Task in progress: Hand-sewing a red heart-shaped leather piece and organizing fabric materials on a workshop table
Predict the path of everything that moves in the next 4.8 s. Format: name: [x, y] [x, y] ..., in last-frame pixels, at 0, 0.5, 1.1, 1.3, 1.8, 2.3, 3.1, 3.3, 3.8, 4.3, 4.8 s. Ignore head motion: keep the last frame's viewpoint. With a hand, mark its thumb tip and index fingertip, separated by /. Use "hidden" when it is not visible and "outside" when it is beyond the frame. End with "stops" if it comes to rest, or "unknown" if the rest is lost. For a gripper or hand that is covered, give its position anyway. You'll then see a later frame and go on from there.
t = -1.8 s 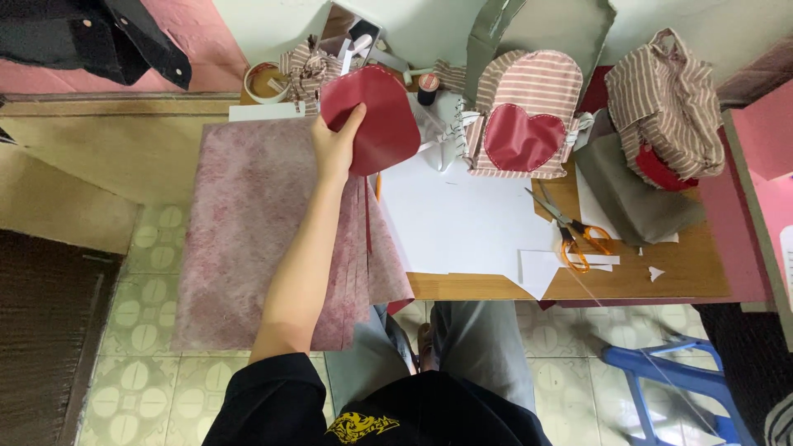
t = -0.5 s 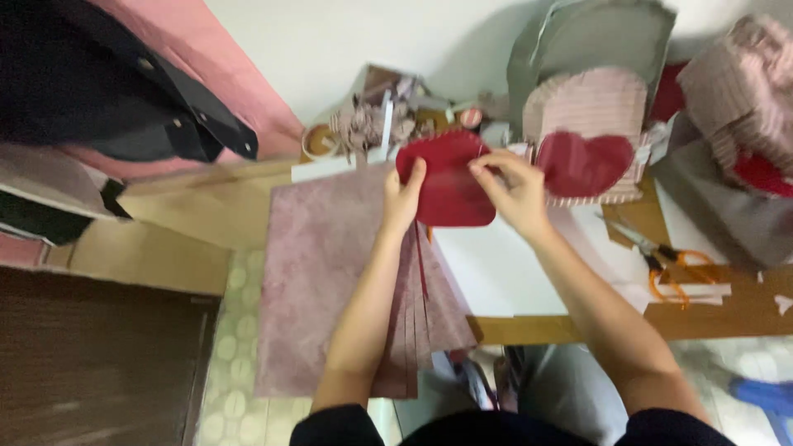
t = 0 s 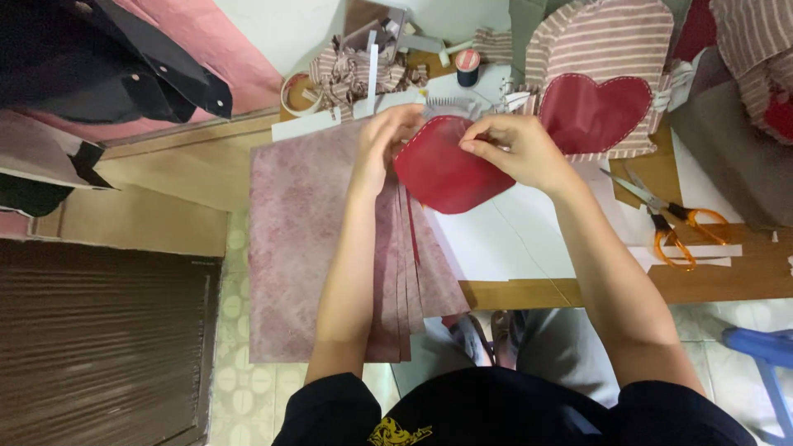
red leather piece with white stitching: [451, 165] [449, 156] [442, 157] [444, 151] [432, 138] [441, 146] [436, 132] [439, 143] [444, 157] stops
sewing needle with white thread: [461, 140] [458, 135] [454, 143] [469, 128] [468, 134] [476, 122] [498, 113] [462, 131] [447, 141] [452, 129] [450, 135]
left hand: [398, 112]/[419, 104] [420, 122]/[420, 126] [422, 125]/[417, 112] [417, 121]/[416, 117] [401, 118]/[402, 110] [413, 123]/[415, 116] [400, 118]/[399, 109] [411, 123]/[412, 113] [432, 132]/[432, 123] stops
right hand: [467, 145]/[464, 135] [466, 144]/[462, 138] [463, 149]/[464, 145] [471, 130]/[472, 127] [469, 137]/[470, 136] [480, 126]/[481, 120] [496, 117]/[498, 111] [468, 138]/[468, 132] [457, 143]/[456, 138] [458, 135]/[455, 128] [460, 139]/[461, 135]

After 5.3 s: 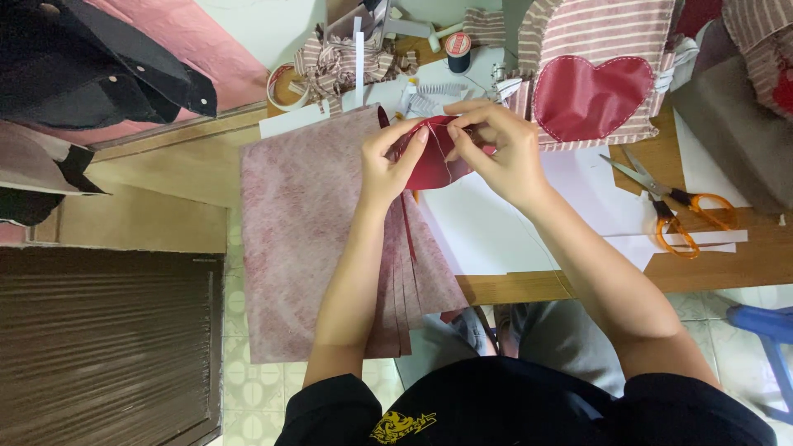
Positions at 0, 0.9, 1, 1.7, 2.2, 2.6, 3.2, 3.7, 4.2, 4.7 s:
right hand: [456, 131]/[454, 128] [454, 127]/[454, 123] [454, 127]/[454, 123] [461, 125]/[461, 122] [460, 127]/[464, 125] [461, 126]/[463, 126] [464, 126]/[465, 127] [473, 124]/[466, 124] [464, 122]/[461, 122] [461, 122]/[461, 121]

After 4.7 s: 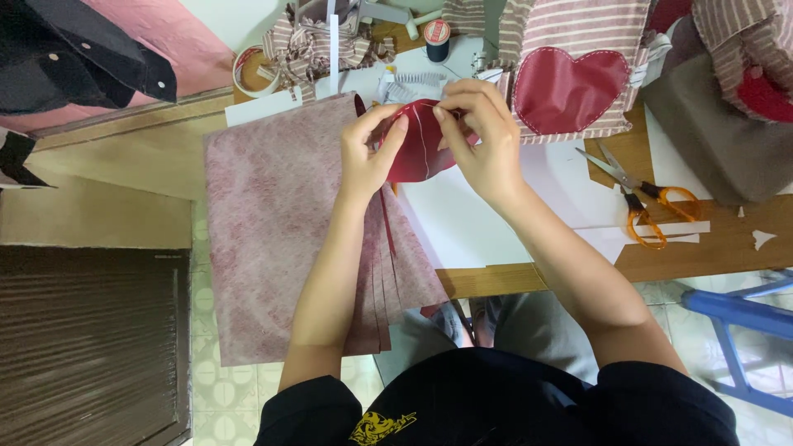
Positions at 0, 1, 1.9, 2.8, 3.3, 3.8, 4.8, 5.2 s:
left hand: [405, 118]/[411, 115] [404, 109]/[397, 96] [405, 111]/[400, 102] [406, 114]/[401, 105] [407, 115]/[404, 107] [408, 114]/[402, 105] [405, 121]/[415, 113] [407, 121]/[420, 113]

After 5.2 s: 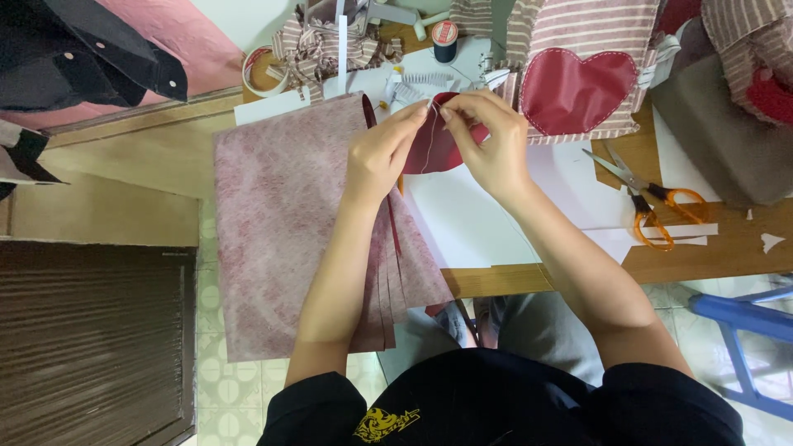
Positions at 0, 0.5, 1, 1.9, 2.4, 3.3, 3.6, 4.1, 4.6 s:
left hand: [415, 120]/[428, 112] [415, 116]/[418, 108] [417, 115]/[416, 107] [417, 111]/[414, 99] [416, 111]/[413, 98] [418, 116]/[420, 109] [418, 120]/[425, 116] [419, 122]/[429, 124] [420, 125]/[432, 127]

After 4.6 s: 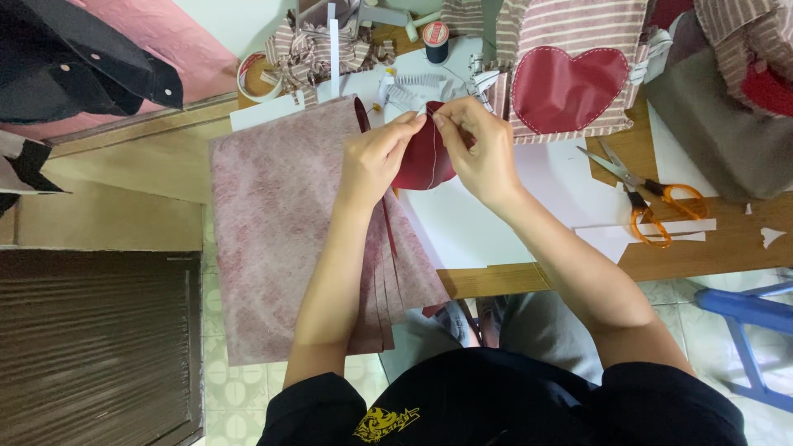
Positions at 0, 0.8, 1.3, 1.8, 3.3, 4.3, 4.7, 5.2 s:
left hand: [410, 126]/[423, 128] [415, 118]/[417, 104] [413, 115]/[415, 101] [410, 112]/[410, 102] [420, 122]/[415, 104] [416, 117]/[408, 100] [416, 119]/[403, 95] [401, 107]/[402, 104]

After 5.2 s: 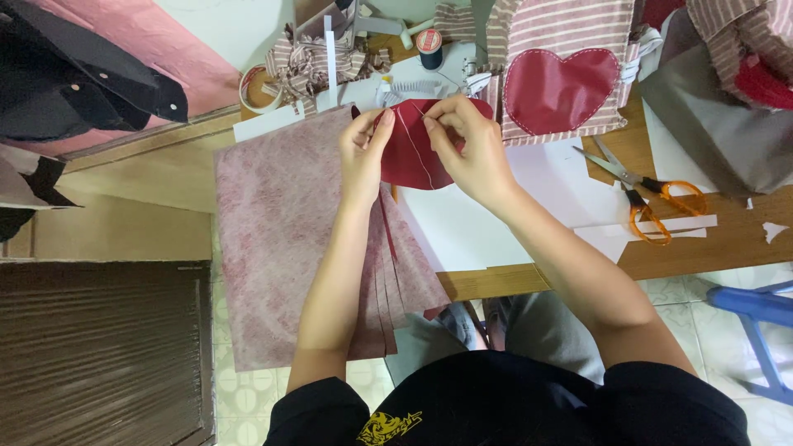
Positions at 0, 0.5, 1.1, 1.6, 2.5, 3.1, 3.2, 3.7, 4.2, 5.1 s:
left hand: [395, 114]/[396, 111] [402, 114]/[403, 112] [403, 119]/[399, 108] [408, 122]/[405, 112] [405, 123]/[409, 120] [405, 128]/[414, 123] [406, 130]/[416, 125] [403, 124]/[405, 116] [401, 117]/[406, 109] [397, 131]/[418, 128]

